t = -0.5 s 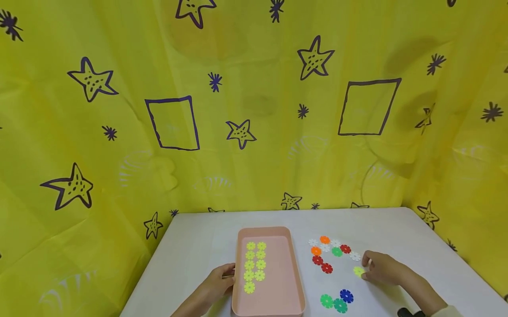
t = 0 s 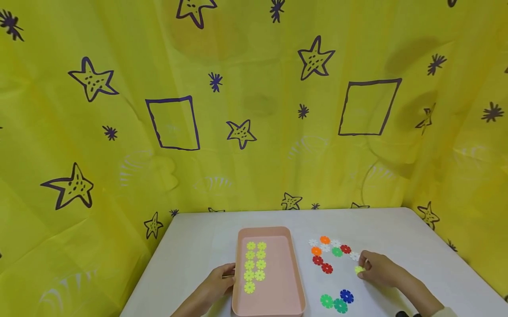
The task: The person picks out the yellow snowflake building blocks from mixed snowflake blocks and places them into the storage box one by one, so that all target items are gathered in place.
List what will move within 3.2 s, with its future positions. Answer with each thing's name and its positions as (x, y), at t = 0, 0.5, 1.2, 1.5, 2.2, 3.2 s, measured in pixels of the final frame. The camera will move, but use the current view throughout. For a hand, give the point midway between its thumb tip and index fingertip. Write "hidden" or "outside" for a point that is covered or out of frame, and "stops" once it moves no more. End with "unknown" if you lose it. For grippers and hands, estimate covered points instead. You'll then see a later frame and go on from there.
yellow snowflake block: (360, 270) (361, 272) (353, 271) (345, 269) (309, 249) (262, 279)
right hand: (363, 273) (368, 273) (362, 272) (354, 270) (317, 251) (272, 276)

